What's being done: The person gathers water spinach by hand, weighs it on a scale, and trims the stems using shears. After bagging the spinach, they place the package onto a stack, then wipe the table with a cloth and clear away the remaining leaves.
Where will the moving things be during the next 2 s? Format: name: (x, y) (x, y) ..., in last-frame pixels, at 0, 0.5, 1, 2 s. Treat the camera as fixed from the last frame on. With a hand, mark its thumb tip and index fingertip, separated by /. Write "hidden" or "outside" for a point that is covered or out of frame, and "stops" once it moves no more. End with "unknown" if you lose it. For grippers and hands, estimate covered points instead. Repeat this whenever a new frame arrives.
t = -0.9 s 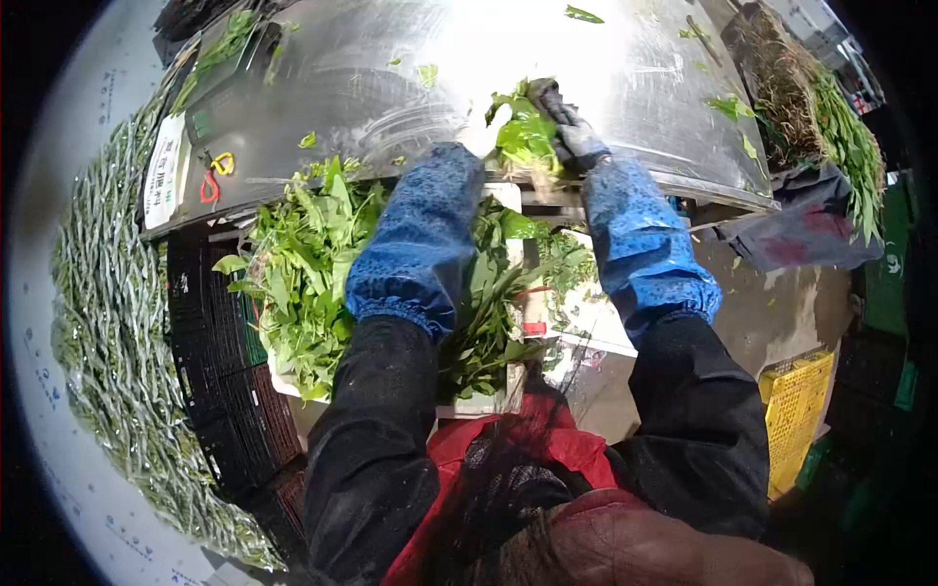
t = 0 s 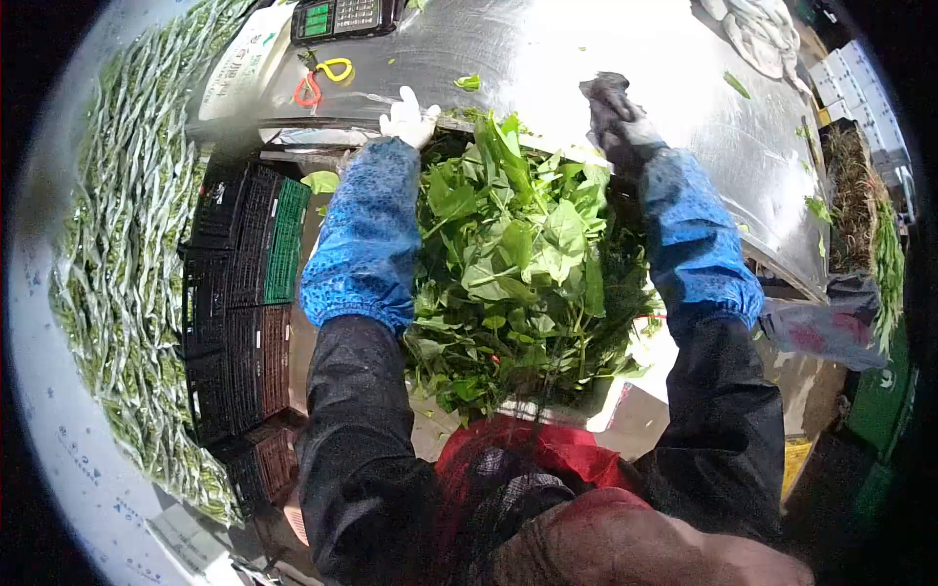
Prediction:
dark gray wiping cloth: (608, 108) (523, 220) (415, 36) (358, 100)
left hand: (439, 111)/(407, 89) (473, 243)/(477, 199) (429, 368)/(431, 314) (459, 349)/(472, 314)
right hand: (611, 117)/(609, 97) (533, 213)/(502, 195) (436, 21)/outside (507, 350)/(517, 312)

